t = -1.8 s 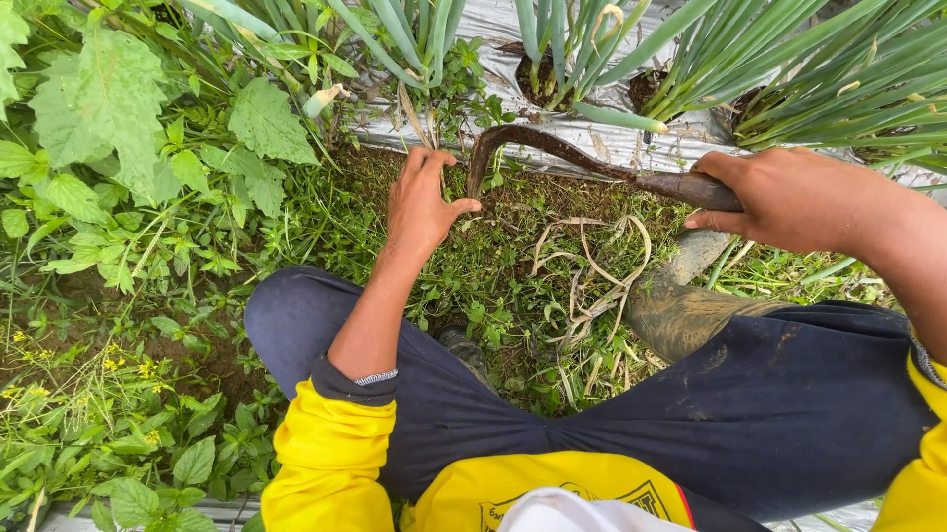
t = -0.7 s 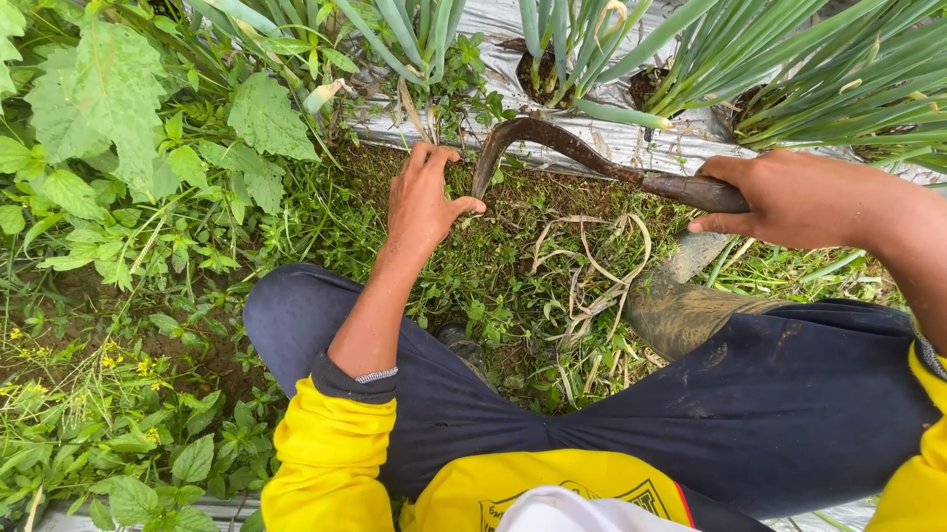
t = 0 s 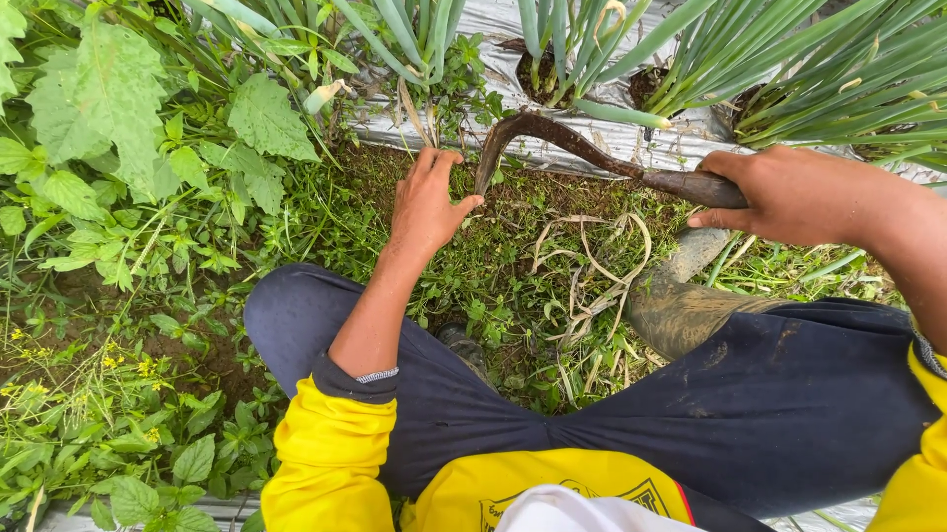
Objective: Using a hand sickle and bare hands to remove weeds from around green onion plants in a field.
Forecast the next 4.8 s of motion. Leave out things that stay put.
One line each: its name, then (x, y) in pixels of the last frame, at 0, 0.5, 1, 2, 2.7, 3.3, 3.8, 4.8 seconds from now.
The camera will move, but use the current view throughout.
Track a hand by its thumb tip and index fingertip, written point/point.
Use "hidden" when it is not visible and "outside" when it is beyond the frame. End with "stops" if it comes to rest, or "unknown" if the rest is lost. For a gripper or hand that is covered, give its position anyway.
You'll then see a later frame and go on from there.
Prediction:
curved hand sickle: (610, 164) (609, 162) (615, 186) (519, 177) (529, 186) (563, 235) (501, 201) (488, 192)
left hand: (481, 200)/(460, 160) (455, 214)/(448, 173) (453, 209)/(436, 176) (373, 140)/(364, 123) (384, 118)/(379, 105) (388, 113)/(382, 103) (366, 127)/(362, 110) (373, 121)/(370, 107)
right hand: (693, 227)/(716, 198) (692, 217)/(717, 179) (698, 227)/(712, 204) (574, 209)/(578, 195) (588, 214)/(592, 208) (622, 243)/(624, 237) (552, 224)/(545, 206) (542, 211)/(544, 203)

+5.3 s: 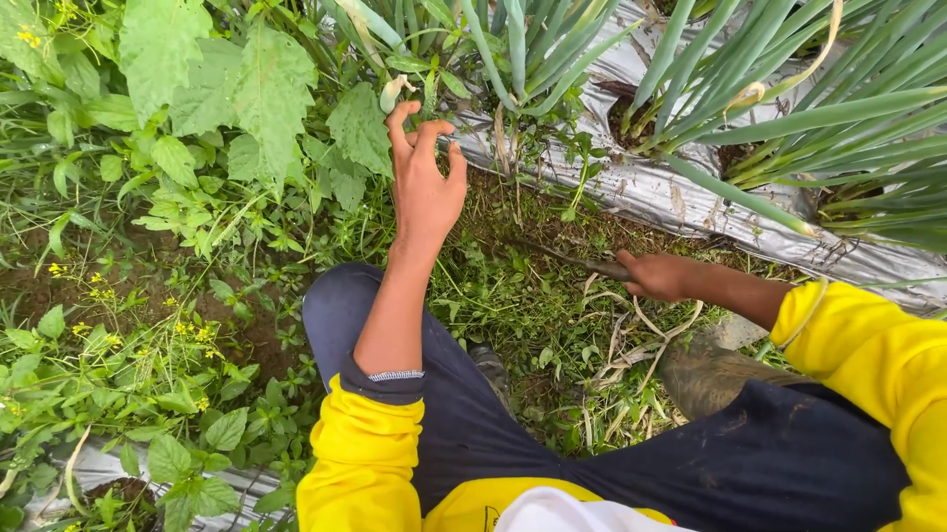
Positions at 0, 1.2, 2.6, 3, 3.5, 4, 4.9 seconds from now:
curved hand sickle: (574, 262) (534, 259) (558, 254) (550, 261) (547, 232) (588, 274) (587, 240)
left hand: (451, 151)/(453, 138) (435, 144)/(433, 135) (445, 146)/(446, 134) (442, 146)/(445, 136) (448, 144)/(449, 132) (455, 146)/(455, 134) (550, 164)/(552, 150)
right hand: (628, 291)/(622, 271) (583, 290)/(582, 278) (611, 281)/(600, 259) (600, 292)/(586, 265) (606, 270)/(604, 254) (649, 310)/(634, 279) (643, 289)/(639, 270)

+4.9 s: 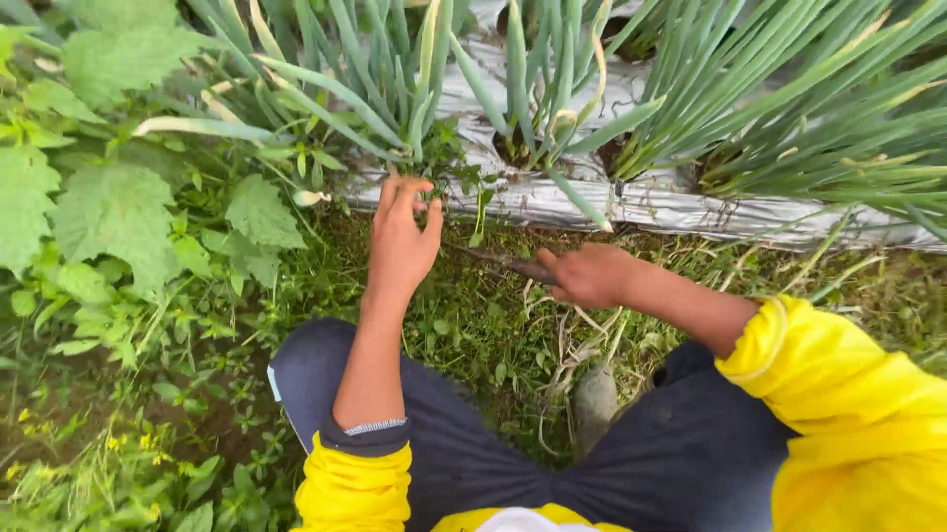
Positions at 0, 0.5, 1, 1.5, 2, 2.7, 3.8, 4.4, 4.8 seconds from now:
curved hand sickle: (496, 259) (532, 306) (547, 293) (542, 286) (537, 278) (515, 278) (482, 282) (468, 273) (471, 252)
left hand: (433, 205)/(434, 191) (421, 252)/(410, 234) (448, 311)/(426, 279) (485, 322)/(442, 309) (463, 304)/(432, 311) (445, 311)/(445, 315) (431, 325)/(425, 326) (435, 340)/(431, 339) (463, 320)/(435, 301)
right hand: (553, 290)/(549, 273) (558, 322)/(560, 314) (577, 301)/(560, 282) (576, 330)/(563, 310) (593, 317)/(587, 290) (563, 330)/(567, 310) (523, 322)/(525, 298) (519, 323)/(519, 297) (524, 311)/(526, 290)

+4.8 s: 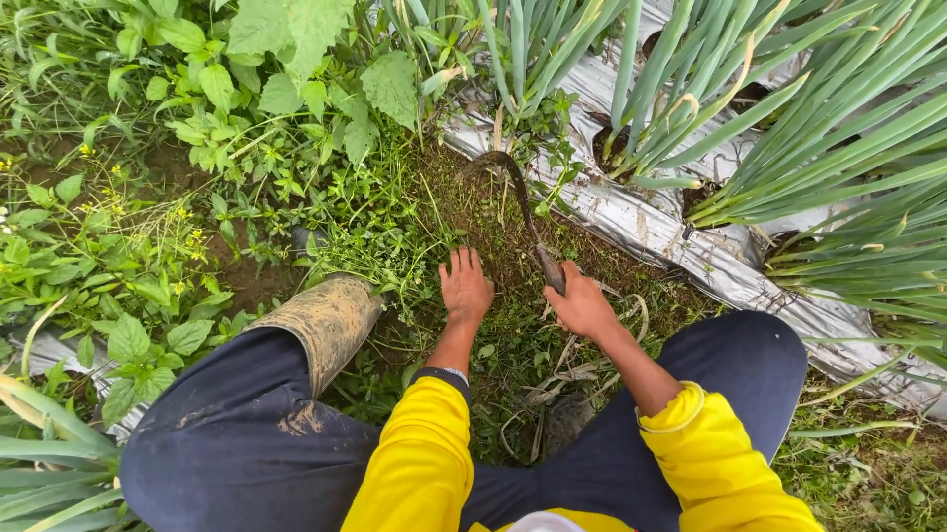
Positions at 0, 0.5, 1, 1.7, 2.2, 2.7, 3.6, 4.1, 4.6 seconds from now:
curved hand sickle: (528, 219) (500, 250) (505, 243) (493, 208) (483, 223) (484, 243) (487, 258) (472, 272) (487, 202)
left hand: (488, 282)/(472, 254) (451, 265)/(424, 261) (458, 248)/(438, 259) (422, 269)/(425, 274) (428, 272)/(433, 278) (424, 276)/(425, 281) (388, 229)/(380, 226) (357, 212)/(371, 209) (360, 221)/(354, 185)
right hand: (551, 292)/(560, 278) (530, 306)/(537, 290) (533, 303)/(540, 286) (508, 285)/(517, 271) (499, 291)/(508, 277) (505, 304)/(518, 285) (505, 312)/(517, 293) (488, 324)/(498, 312) (484, 278)/(500, 268)

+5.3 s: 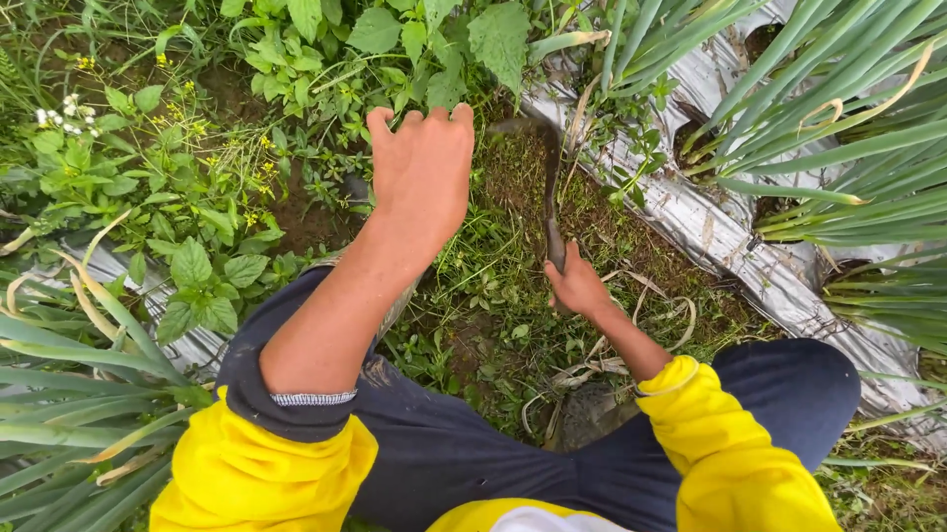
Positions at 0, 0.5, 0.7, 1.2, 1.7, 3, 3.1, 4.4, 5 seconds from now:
curved hand sickle: (550, 192) (536, 298) (543, 249) (552, 320) (565, 202) (591, 315) (588, 282) (590, 292) (585, 302)
left hand: (434, 167)/(456, 119) (435, 179)/(459, 133) (441, 185)/(460, 133) (457, 180)/(468, 130) (478, 186)/(470, 135) (501, 188)/(486, 130) (502, 191)/(487, 126) (516, 202)/(487, 150) (500, 249)/(490, 235)
right hand: (546, 267)/(556, 263) (570, 357)/(575, 345) (570, 314)/(575, 298) (575, 364)/(579, 357) (563, 282)/(572, 268) (646, 370)/(637, 356) (634, 341)/(627, 327) (619, 356)/(626, 337) (602, 356)/(609, 342)

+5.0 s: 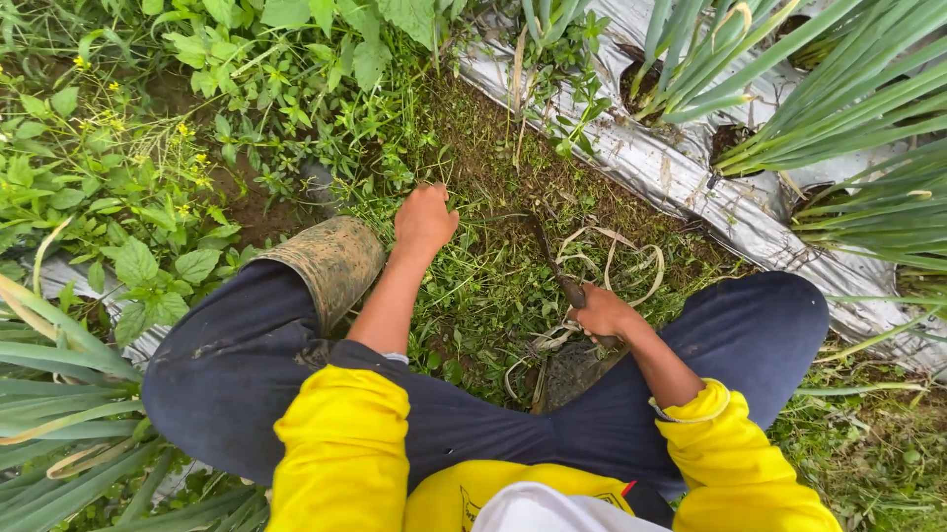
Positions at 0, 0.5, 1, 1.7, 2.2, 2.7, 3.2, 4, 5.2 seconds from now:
curved hand sickle: (552, 263) (544, 257) (545, 250) (533, 209) (535, 264) (517, 237) (514, 222) (478, 237) (488, 229)
left hand: (456, 219)/(446, 206) (472, 245)/(459, 242) (483, 245)/(466, 249) (457, 252)/(459, 252) (461, 257)/(460, 253) (464, 281)/(458, 257) (450, 228)/(471, 158) (425, 234)/(468, 174) (426, 230)/(441, 163)
right hand: (572, 315)/(581, 301) (570, 320)/(574, 309) (571, 315)/(573, 307) (551, 281)/(564, 262) (568, 317)/(576, 291) (545, 291)/(555, 277) (535, 301)/(540, 295) (508, 318)/(507, 310) (518, 310)/(517, 307)

